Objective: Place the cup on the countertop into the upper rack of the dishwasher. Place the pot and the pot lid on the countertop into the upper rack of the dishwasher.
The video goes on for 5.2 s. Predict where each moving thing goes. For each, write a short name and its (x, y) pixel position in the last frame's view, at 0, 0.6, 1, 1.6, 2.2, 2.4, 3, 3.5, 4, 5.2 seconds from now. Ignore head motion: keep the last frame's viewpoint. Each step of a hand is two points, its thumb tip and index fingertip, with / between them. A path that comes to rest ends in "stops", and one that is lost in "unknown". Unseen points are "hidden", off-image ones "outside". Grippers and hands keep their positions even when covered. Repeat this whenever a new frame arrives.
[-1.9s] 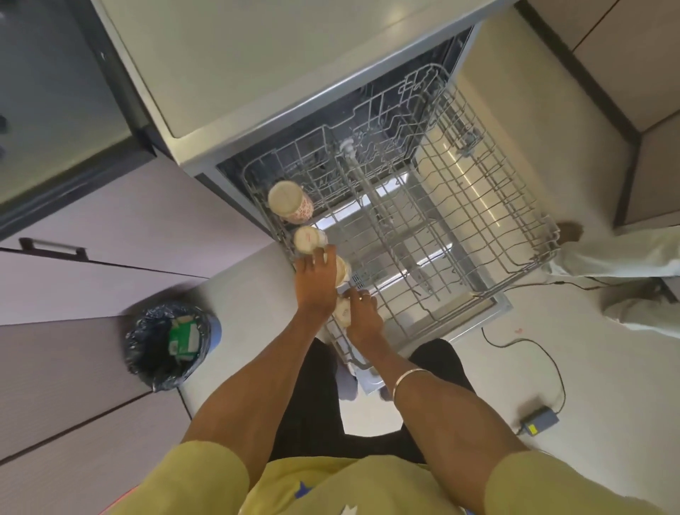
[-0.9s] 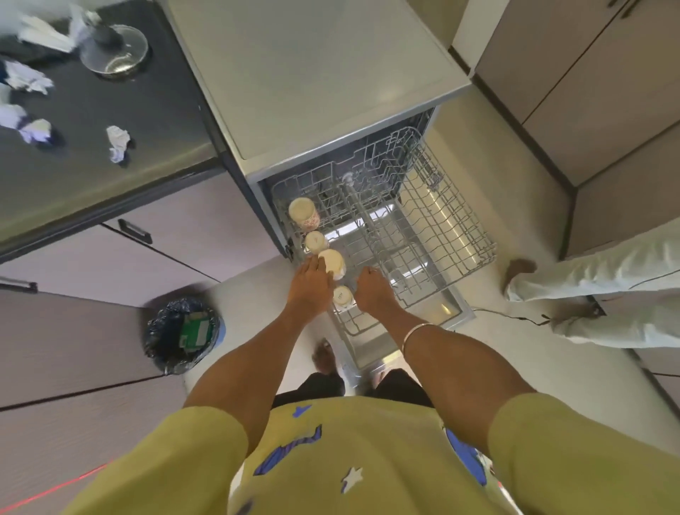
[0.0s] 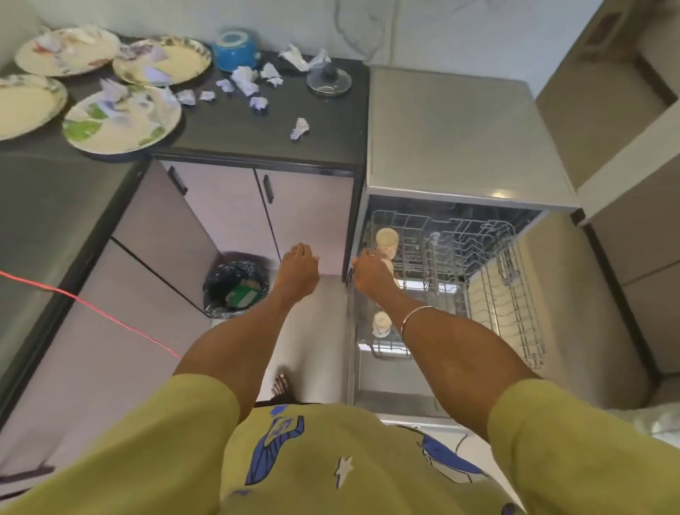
blue pot with black handle: (235, 51) (235, 51) (235, 51) (235, 51) (235, 51) (235, 51) (237, 53) (234, 60) (228, 54) (238, 69)
glass pot lid with black knob: (329, 80) (329, 80) (329, 80) (329, 80) (329, 80) (329, 80) (327, 80) (327, 81) (327, 84) (352, 109)
left hand: (310, 260)/(307, 260) (211, 204)/(210, 204) (199, 165)/(196, 165) (235, 94)/(232, 94) (258, 60)/(260, 66) (263, 53)/(266, 54) (271, 66)/(274, 63) (276, 71)/(275, 62) (272, 64)/(275, 57) (289, 84)/(296, 80)
right hand: (358, 268)/(365, 263) (276, 199)/(283, 193) (261, 151)/(262, 156) (306, 84)/(306, 79) (324, 66)/(325, 54) (327, 63)/(330, 54) (320, 74)/(330, 66) (319, 76)/(331, 68) (319, 79)/(330, 72) (342, 105)/(358, 94)

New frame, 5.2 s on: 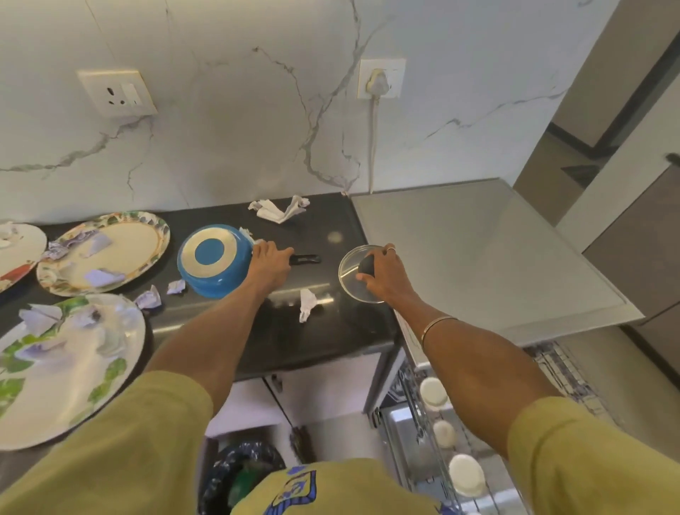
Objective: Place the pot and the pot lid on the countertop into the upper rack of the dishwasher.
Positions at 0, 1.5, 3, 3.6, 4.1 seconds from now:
blue pot with black handle: (216, 260) (330, 441) (535, 461) (533, 409) (536, 395)
glass pot lid with black knob: (367, 273) outside outside outside (628, 491)
left hand: (283, 261)/(288, 251) (406, 498)/(423, 477) (616, 513)/(618, 492) (601, 444)/(599, 434) (592, 415)/(589, 406)
right hand: (358, 276)/(371, 256) outside outside outside (646, 496)/(642, 474)

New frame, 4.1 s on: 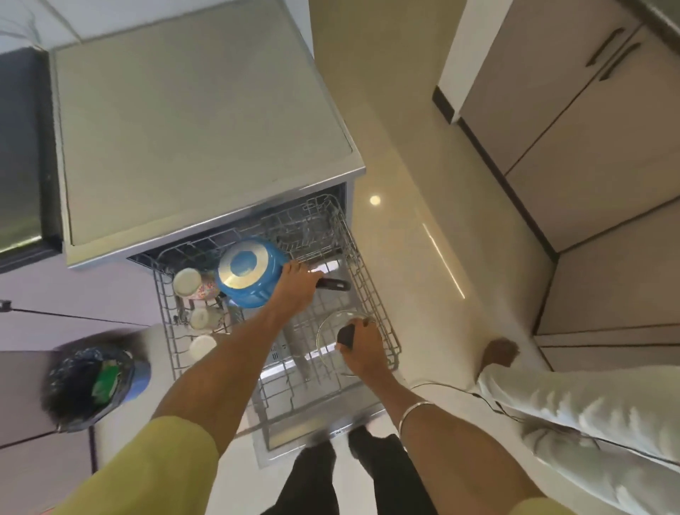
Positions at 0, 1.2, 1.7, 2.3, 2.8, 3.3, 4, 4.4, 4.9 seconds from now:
blue pot with black handle: (252, 272) (282, 263) (281, 265) (270, 283) stops
glass pot lid with black knob: (343, 341) (350, 327) (354, 337) stops
left hand: (310, 282)/(319, 273) (327, 288)/(330, 285) (320, 301)/(329, 280) (297, 344)/(299, 314) (242, 373)/(238, 337) (231, 399)/(221, 369) (267, 454)/(269, 434) (263, 448)/(262, 418) (282, 419)/(276, 395)
right hand: (337, 345)/(349, 326) (352, 346)/(356, 314) (355, 359)/(360, 324) (340, 350)/(345, 320) (284, 364)/(284, 338) (266, 386)/(257, 363) (321, 427)/(309, 407) (323, 427)/(310, 408) (325, 413)/(313, 396)

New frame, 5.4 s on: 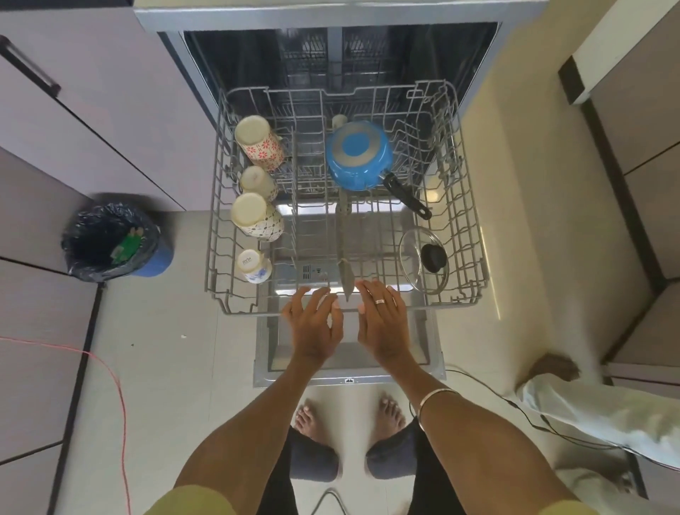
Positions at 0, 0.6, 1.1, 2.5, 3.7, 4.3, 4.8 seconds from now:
upper dishwasher wire rack: (344, 204) (342, 163) (340, 159) (339, 88) (337, 94) (337, 111) (337, 111)
left hand: (332, 302)/(334, 297) (331, 246)/(333, 239) (329, 217)/(329, 199) (331, 123)/(314, 99) (326, 111)/(315, 85) (328, 162)/(328, 155) (333, 162)/(332, 164)
right hand: (365, 300)/(363, 286) (363, 246)/(358, 231) (364, 221)/(358, 197) (355, 121)/(361, 94) (347, 112)/(355, 83) (356, 174)/(353, 152) (350, 162)/(351, 162)

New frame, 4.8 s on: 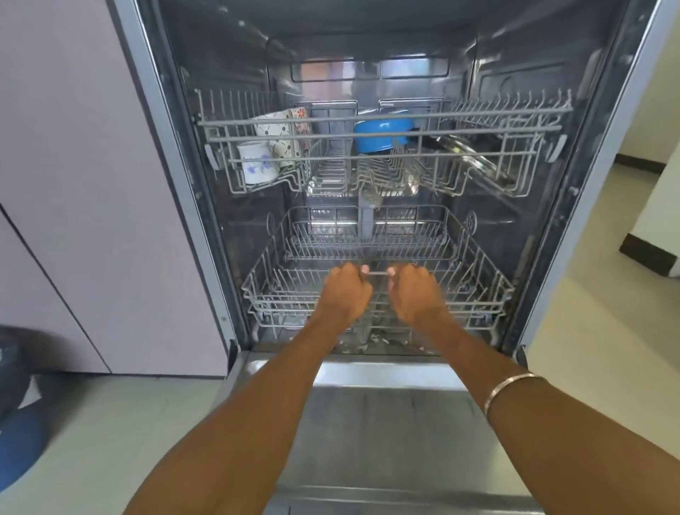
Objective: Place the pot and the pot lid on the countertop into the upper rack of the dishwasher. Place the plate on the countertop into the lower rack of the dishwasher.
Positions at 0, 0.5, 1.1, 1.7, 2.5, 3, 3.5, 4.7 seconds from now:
lower dishwasher wire rack: (374, 271) (374, 280) (376, 319) (379, 413) (380, 472) (383, 467) (399, 432) (399, 432)
left hand: (362, 276)/(360, 283) (363, 290)/(366, 304) (358, 377)/(365, 398) outside unknown
right hand: (392, 274)/(394, 278) (395, 294)/(396, 295) (419, 382)/(407, 376) outside outside unknown

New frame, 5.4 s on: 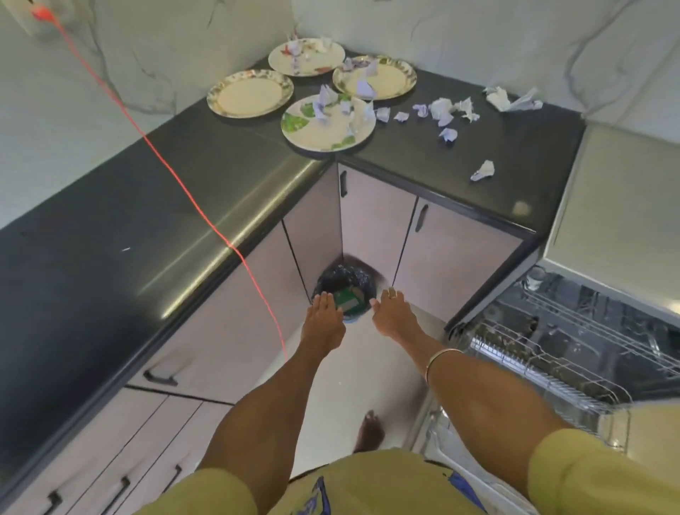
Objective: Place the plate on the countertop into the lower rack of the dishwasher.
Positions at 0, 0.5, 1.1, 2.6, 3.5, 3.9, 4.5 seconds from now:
white plate with green leaf print: (328, 123) (328, 123) (328, 123) (321, 122) (314, 80) (343, 46) (359, 38)
cream plate with floral rim: (374, 78) (374, 78) (374, 78) (382, 69) (404, 39) (409, 10) (440, 16)
left hand: (336, 311)/(330, 295) (327, 205)/(324, 192) (331, 135)/(332, 140) (363, 114)/(358, 118) (335, 50)/(334, 40) outside/(334, 11) outside/(354, 1)
right hand: (376, 303)/(384, 293) (373, 207)/(378, 207) (386, 123)/(390, 120) (400, 74)/(402, 81) (422, 31)/(426, 29) (427, 4)/outside (456, 10)/outside

